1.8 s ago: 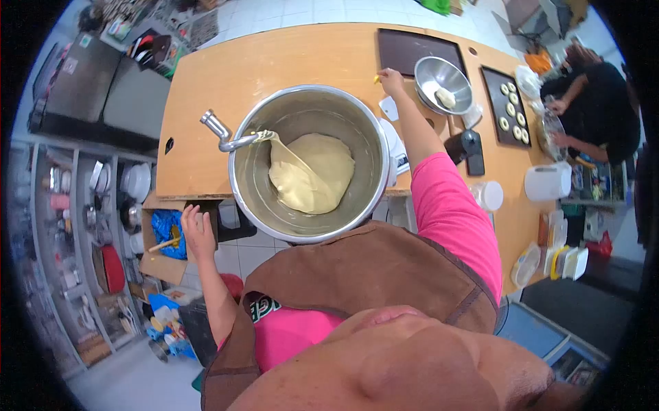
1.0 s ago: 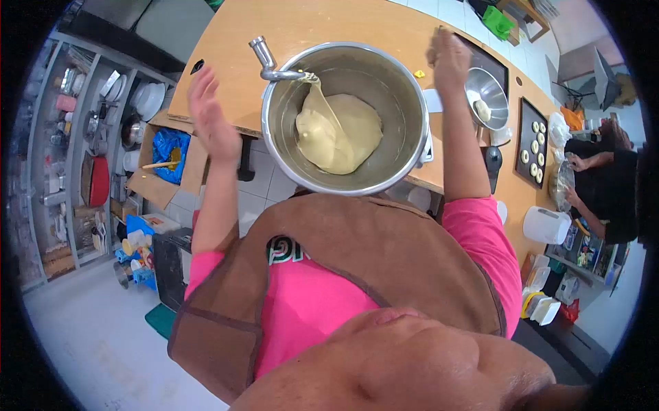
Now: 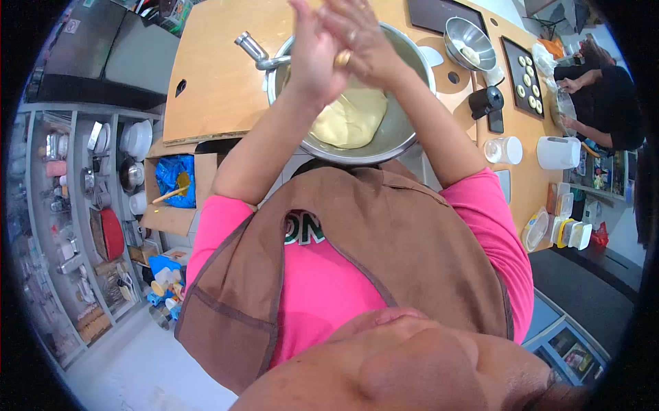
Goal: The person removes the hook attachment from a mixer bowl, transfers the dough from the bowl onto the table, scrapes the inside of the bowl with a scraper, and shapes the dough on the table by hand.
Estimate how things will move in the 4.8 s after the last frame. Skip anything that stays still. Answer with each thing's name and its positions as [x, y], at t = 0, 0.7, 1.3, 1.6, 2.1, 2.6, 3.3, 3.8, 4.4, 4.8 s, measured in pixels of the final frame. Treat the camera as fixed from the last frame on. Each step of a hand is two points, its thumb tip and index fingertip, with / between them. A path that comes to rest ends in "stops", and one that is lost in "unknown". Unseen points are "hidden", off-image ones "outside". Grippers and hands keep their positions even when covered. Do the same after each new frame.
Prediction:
metal dough hook: [278, 62] [284, 60] [280, 57] [281, 59] [297, 69] [324, 90] [316, 97] [313, 95] [313, 97] [307, 89]
left hand: outside [225, 68]/[237, 74] [278, 59]/[270, 49] [285, 61]/[271, 58] [300, 74]/[282, 68] [330, 99]/[315, 84] [318, 109]/[309, 87] [320, 107]/[303, 88] [321, 104]/[305, 90] [313, 94]/[292, 90]
right hand: [326, 57]/[312, 12] [310, 42]/[310, 43] [293, 61]/[294, 49] [295, 62]/[294, 52] [316, 70]/[306, 54] [336, 90]/[325, 85] [335, 107]/[330, 96] [336, 98]/[324, 91] [322, 103]/[317, 93] [316, 93]/[317, 87]

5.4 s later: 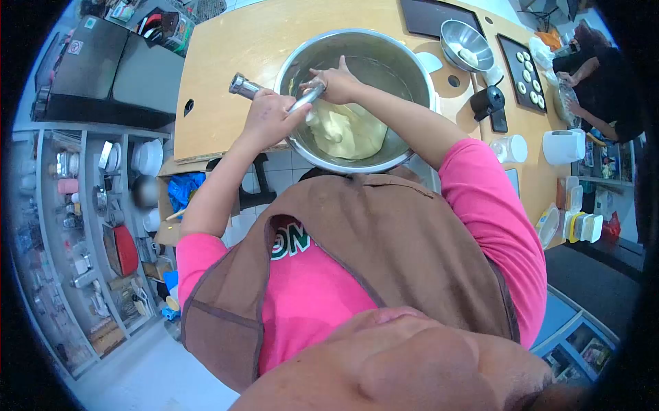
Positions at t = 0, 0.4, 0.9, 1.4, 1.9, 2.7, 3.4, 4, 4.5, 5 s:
metal dough hook: [307, 99] [298, 103] [311, 110] [306, 101] [294, 95] [274, 86] [181, 88] [214, 75] [284, 41] [277, 53]
left hand: [311, 107]/[289, 115] [315, 101]/[304, 117] [314, 119]/[302, 133] [304, 98]/[306, 122] [291, 99]/[300, 121] [270, 98]/[283, 116] [172, 137]/[198, 152] [207, 105]/[228, 126] [225, 79]/[270, 106] [236, 63]/[264, 97]
right hand: [320, 92]/[304, 87] [310, 97]/[294, 95] [307, 99]/[310, 105] [305, 90]/[300, 91] [316, 95]/[319, 98] [320, 103]/[327, 104] [361, 109]/[323, 96] [339, 82]/[312, 50] [257, 49]/[258, 77] [291, 31]/[304, 34]

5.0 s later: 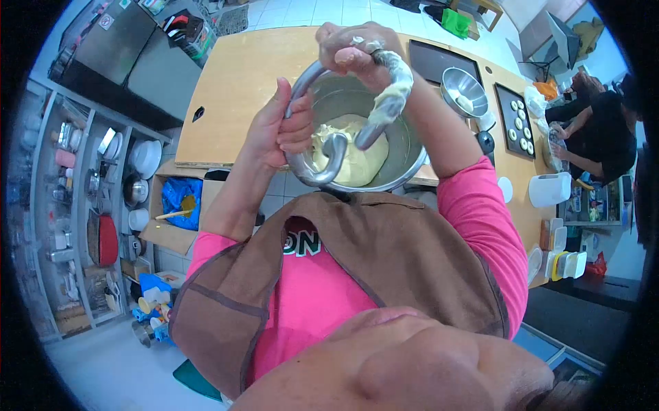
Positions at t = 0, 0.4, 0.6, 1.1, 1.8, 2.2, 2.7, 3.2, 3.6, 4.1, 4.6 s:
metal dough hook: [312, 72] [311, 58] [304, 55] [288, 45] [202, 57] [181, 98] [180, 112] [208, 94] [215, 72] [312, 27] [187, 36]
left hand: [274, 73]/[291, 106] [269, 68]/[284, 98] [264, 70]/[278, 98] [247, 64]/[268, 91] [205, 89]/[222, 106] [185, 142]/[197, 154] [185, 155]/[197, 165] [201, 128]/[219, 142] [206, 88]/[225, 108] [304, 39]/[321, 70] [184, 77]/[203, 97]
right hand: [329, 56]/[336, 61] [348, 88]/[388, 63] [348, 87]/[384, 63] [349, 73]/[366, 58] [336, 112]/[342, 92] [351, 151]/[318, 124] [360, 140]/[325, 114] [361, 131]/[335, 96] [310, 149]/[293, 120] [352, 129]/[348, 115] [350, 131]/[343, 114]

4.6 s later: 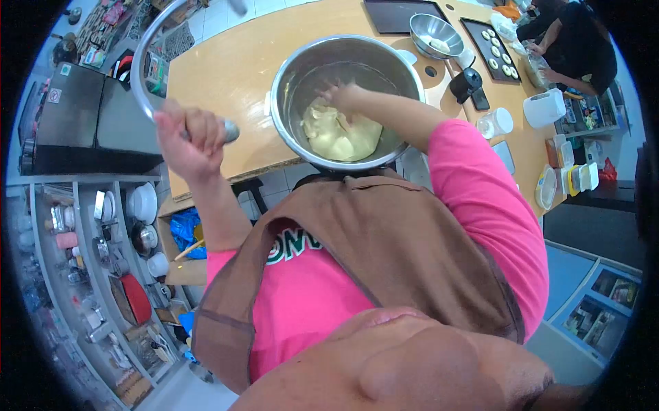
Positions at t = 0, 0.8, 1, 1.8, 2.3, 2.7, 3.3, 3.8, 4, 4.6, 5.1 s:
metal dough hook: [138, 67] outside [546, 107] [508, 339] [489, 350] [482, 349] stops
left hand: [151, 112]/[181, 125] [224, 84]/[248, 126] [466, 182]/[441, 212] [511, 223]/[523, 203] [508, 218]/[514, 204] [518, 227]/[525, 216] [508, 234]/[513, 222] [510, 238]/[515, 228] [509, 236]/[513, 224] [508, 229]/[514, 220] [509, 228]/[515, 219]
right hand: [339, 105]/[326, 92] [346, 182]/[354, 124] [386, 227]/[415, 206] [510, 338]/[507, 332] [499, 350]/[488, 350] [493, 349]/[483, 348] [489, 343]/[482, 344] [482, 340]/[478, 340] [481, 339]/[477, 342] [485, 337]/[479, 342] [492, 347]/[500, 351]

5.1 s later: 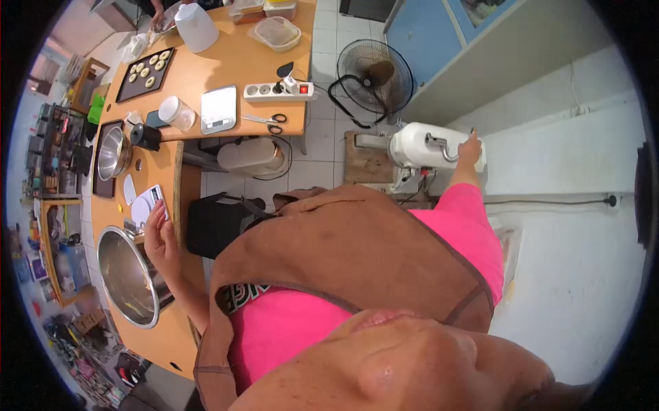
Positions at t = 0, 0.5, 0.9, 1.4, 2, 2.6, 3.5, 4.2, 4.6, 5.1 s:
left hand: [164, 218]/[160, 204] [171, 209]/[165, 197] [173, 206]/[167, 194] [167, 214]/[160, 201] [144, 298]/[133, 292] [181, 396]/[176, 396] [109, 324]/[96, 324] [106, 306]/[103, 303] [106, 303]/[103, 301] [107, 308]/[105, 307]
right hand: [463, 141]/[475, 130] [468, 125]/[468, 128] [469, 123]/[469, 128] [477, 118]/[477, 120] [183, 148]/[184, 140] [152, 261]/[135, 278] [123, 320]/[102, 320] [125, 313]/[119, 314] [120, 312]/[116, 317] [118, 316]/[114, 321]

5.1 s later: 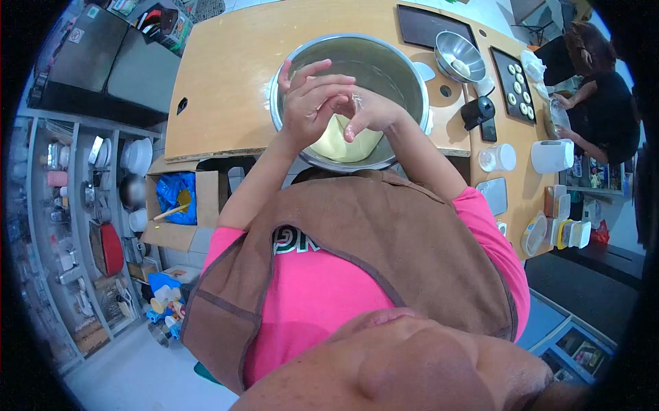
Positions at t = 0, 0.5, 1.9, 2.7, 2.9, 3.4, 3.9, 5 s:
large steel mixer bowl: [352, 104] [352, 104] [346, 105] [311, 121] [278, 145] [252, 171] [272, 151] [284, 145]
large pale yellow dough: [343, 139] [343, 139] [346, 122] [319, 140] [290, 164] [263, 187] [282, 170] [302, 151]
white plastic dough scraper: [424, 71] [424, 71] [424, 71] [424, 71] [424, 71] [424, 71] [424, 71] [411, 73]
left hand: [345, 95]/[348, 92] [350, 98]/[346, 79] [310, 73]/[286, 43] [233, 115]/[241, 116] [189, 148]/[201, 144] [169, 205]/[173, 199] [226, 227]/[218, 221] [280, 204]/[266, 205]
right hand: [348, 139]/[310, 95] [338, 143]/[312, 97] [420, 97]/[421, 100] [387, 92]/[398, 98] [352, 104]/[364, 109] [298, 120]/[313, 121] [276, 90]/[279, 80] [423, 80]/[407, 59]

